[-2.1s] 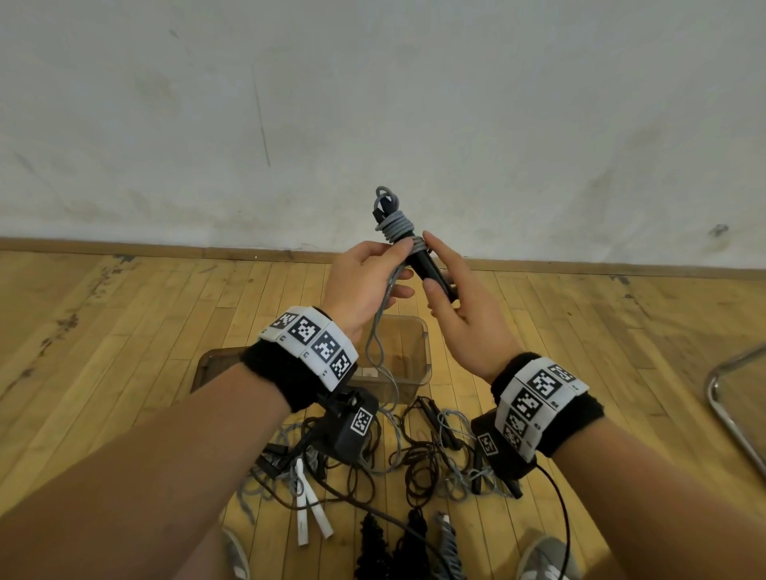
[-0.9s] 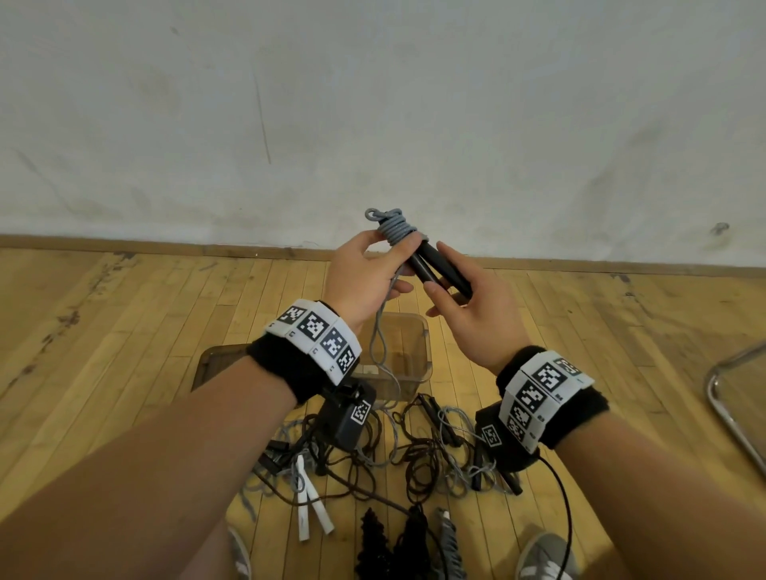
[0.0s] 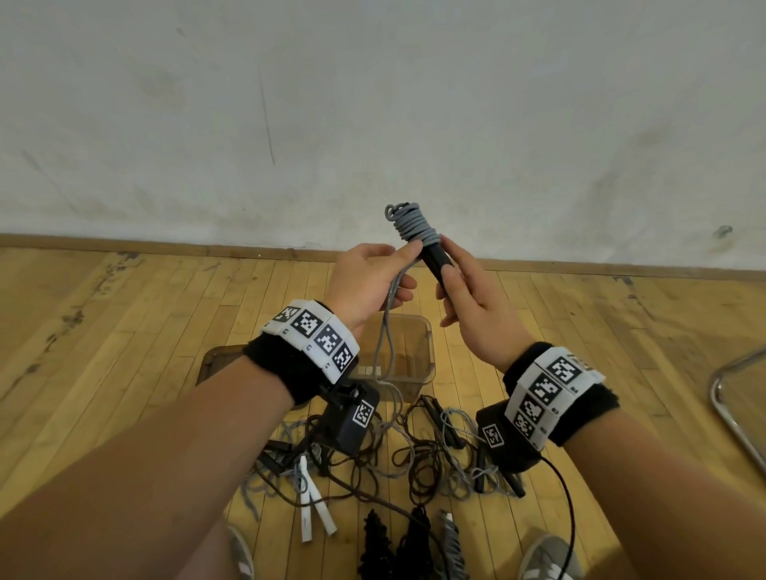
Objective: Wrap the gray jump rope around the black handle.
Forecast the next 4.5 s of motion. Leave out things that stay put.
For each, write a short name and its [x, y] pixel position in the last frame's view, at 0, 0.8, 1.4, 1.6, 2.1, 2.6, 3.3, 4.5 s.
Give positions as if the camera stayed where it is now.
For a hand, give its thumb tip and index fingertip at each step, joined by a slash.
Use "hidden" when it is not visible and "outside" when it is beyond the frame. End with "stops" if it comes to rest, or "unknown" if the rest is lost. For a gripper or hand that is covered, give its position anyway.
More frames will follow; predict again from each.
gray jump rope with black handles: [429, 246] [427, 253] [456, 249] [446, 253] [423, 253] [425, 253] [416, 262] [425, 250]
left hand: [415, 235]/[402, 243] [410, 233]/[419, 254] [413, 255]/[412, 255] [417, 252]/[421, 256] [422, 243]/[422, 255] [412, 243]/[420, 259] [417, 237]/[421, 262] [426, 244]/[426, 266]
right hand: [446, 269]/[440, 235] [425, 287]/[439, 241] [458, 274]/[465, 231] [453, 272]/[458, 238] [428, 284]/[432, 252] [431, 287]/[438, 244] [432, 286]/[427, 243] [447, 272]/[437, 232]

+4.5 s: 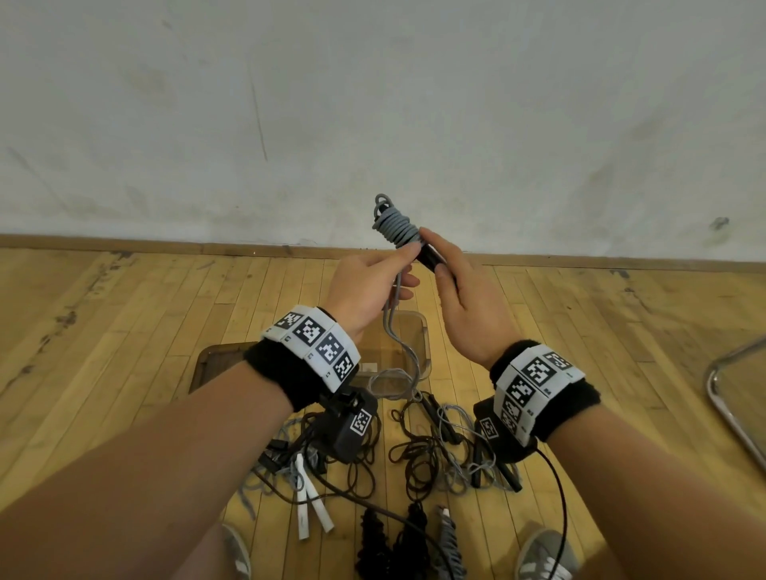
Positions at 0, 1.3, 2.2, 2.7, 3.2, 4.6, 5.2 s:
gray jump rope with black handles: [416, 245] [433, 240] [435, 248] [433, 251] [413, 248] [415, 250] [433, 248]
left hand: [416, 239]/[417, 262] [425, 240]/[417, 242] [419, 250]/[402, 258] [417, 251]/[410, 245] [417, 235]/[406, 241] [422, 240]/[405, 241] [425, 251]/[395, 248]
right hand: [439, 268]/[428, 227] [443, 267]/[451, 226] [432, 285]/[442, 240] [433, 285]/[444, 238] [423, 279]/[433, 226] [417, 281]/[438, 226] [433, 281]/[445, 234]

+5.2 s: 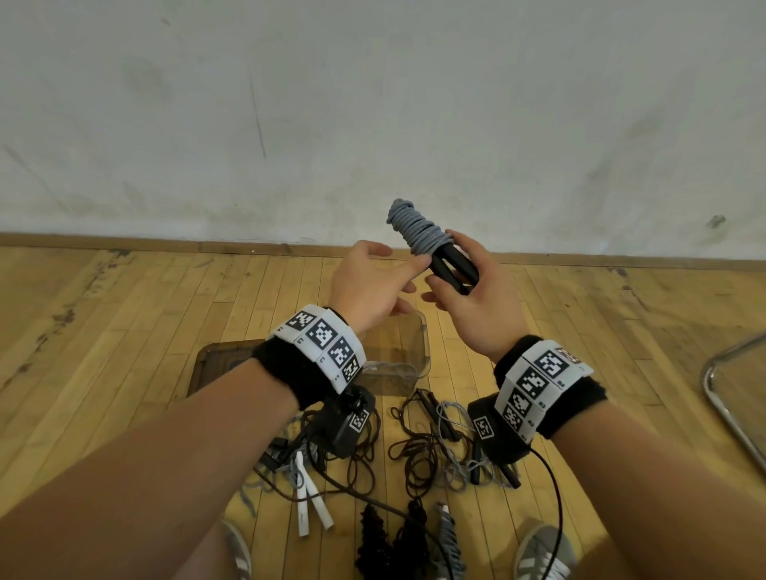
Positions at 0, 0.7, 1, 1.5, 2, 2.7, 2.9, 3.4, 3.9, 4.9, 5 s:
gray jump rope with black handles: [433, 245] [414, 243] [419, 237] [432, 243] [429, 241] [416, 237] [421, 238] [417, 242] [424, 248] [415, 251] [414, 251]
left hand: [425, 248]/[395, 246] [417, 231]/[407, 241] [416, 234]/[422, 240] [419, 241]/[401, 239] [416, 235]/[409, 239] [419, 234]/[412, 232] [416, 243]/[405, 241] [431, 249]/[408, 236] [427, 257]/[405, 251] [426, 248]/[414, 256] [426, 248]/[412, 262]
right hand: [433, 278]/[445, 232] [437, 264]/[428, 229] [426, 271]/[435, 238] [426, 281]/[447, 244] [428, 286]/[443, 227] [433, 265]/[436, 231] [429, 272]/[444, 228] [415, 282]/[434, 236] [434, 283]/[435, 233] [422, 278]/[427, 247] [418, 278]/[428, 243]

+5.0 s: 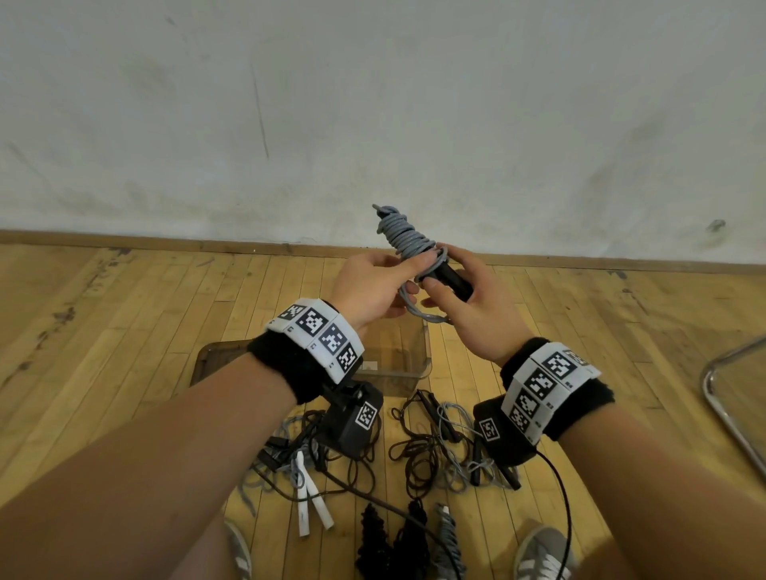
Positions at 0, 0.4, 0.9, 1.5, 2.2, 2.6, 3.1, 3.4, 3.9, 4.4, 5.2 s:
gray jump rope with black handles: [419, 252] [427, 256] [424, 248] [430, 251] [461, 250] [451, 258] [438, 264] [443, 262] [450, 265] [443, 269] [450, 268]
left hand: [431, 250]/[416, 263] [430, 264]/[417, 256] [415, 254]/[397, 248] [424, 247]/[420, 250] [428, 257]/[431, 258] [429, 258]/[425, 256] [423, 278]/[416, 276] [424, 276]/[421, 268] [442, 275]/[431, 266] [427, 267]/[421, 265] [421, 267]/[429, 256]
right hand: [423, 279]/[432, 244] [429, 286]/[440, 250] [443, 265]/[441, 234] [420, 278]/[425, 252] [435, 271]/[457, 237] [427, 268]/[440, 247] [428, 271]/[443, 240] [435, 264]/[443, 245] [445, 256]/[437, 254] [446, 257]/[434, 263] [447, 266]/[452, 249]

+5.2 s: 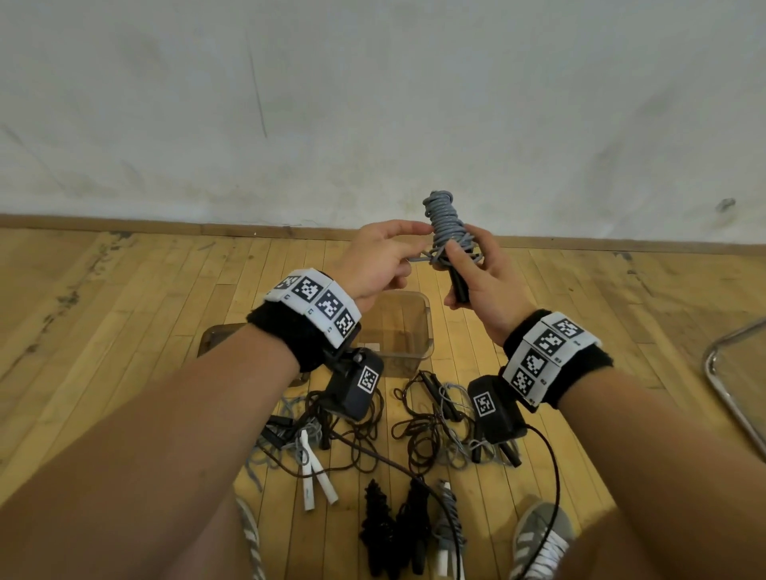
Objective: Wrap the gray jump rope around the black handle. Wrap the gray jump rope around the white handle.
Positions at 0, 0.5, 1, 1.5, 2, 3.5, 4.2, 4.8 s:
gray jump rope with black handles: [452, 245] [433, 266] [386, 314] [349, 462] [347, 516] [339, 522] stops
gray jump rope with white handles: [314, 470] [314, 470] [314, 470] [314, 470] [314, 470] [294, 418] [320, 413] [406, 343]
left hand: [422, 244]/[431, 234] [426, 245]/[414, 239] [388, 294]/[374, 284] [352, 444]/[341, 439] [348, 500]/[334, 496] [309, 455]/[302, 455] [310, 411]/[310, 414] [353, 309]/[369, 322]
right hand: [449, 243]/[455, 226] [425, 265]/[438, 244] [382, 310]/[398, 279] [349, 461]/[359, 439] [353, 510]/[362, 508] [318, 466]/[323, 456] [340, 431]/[342, 440] [403, 323]/[399, 343]

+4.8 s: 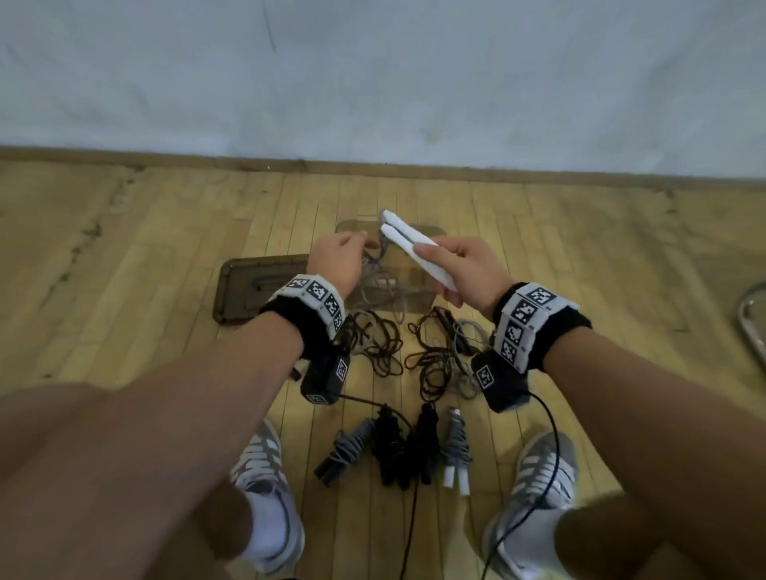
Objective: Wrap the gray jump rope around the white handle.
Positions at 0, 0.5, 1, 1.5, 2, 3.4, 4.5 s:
gray jump rope with white handles: [416, 249] [471, 142] [494, 108] [504, 95] [492, 104] [505, 124] [510, 117]
left hand: [366, 233]/[382, 246] [416, 137]/[417, 107] [439, 114]/[456, 96] [444, 108]/[451, 89] [431, 157]/[441, 108] [471, 165]/[472, 170] [461, 147]/[478, 150]
right hand: [416, 243]/[412, 264] [465, 139]/[456, 167] [494, 112]/[481, 140] [505, 97]/[483, 119] [490, 111]/[463, 133] [487, 159]/[492, 175] [491, 145]/[490, 174]

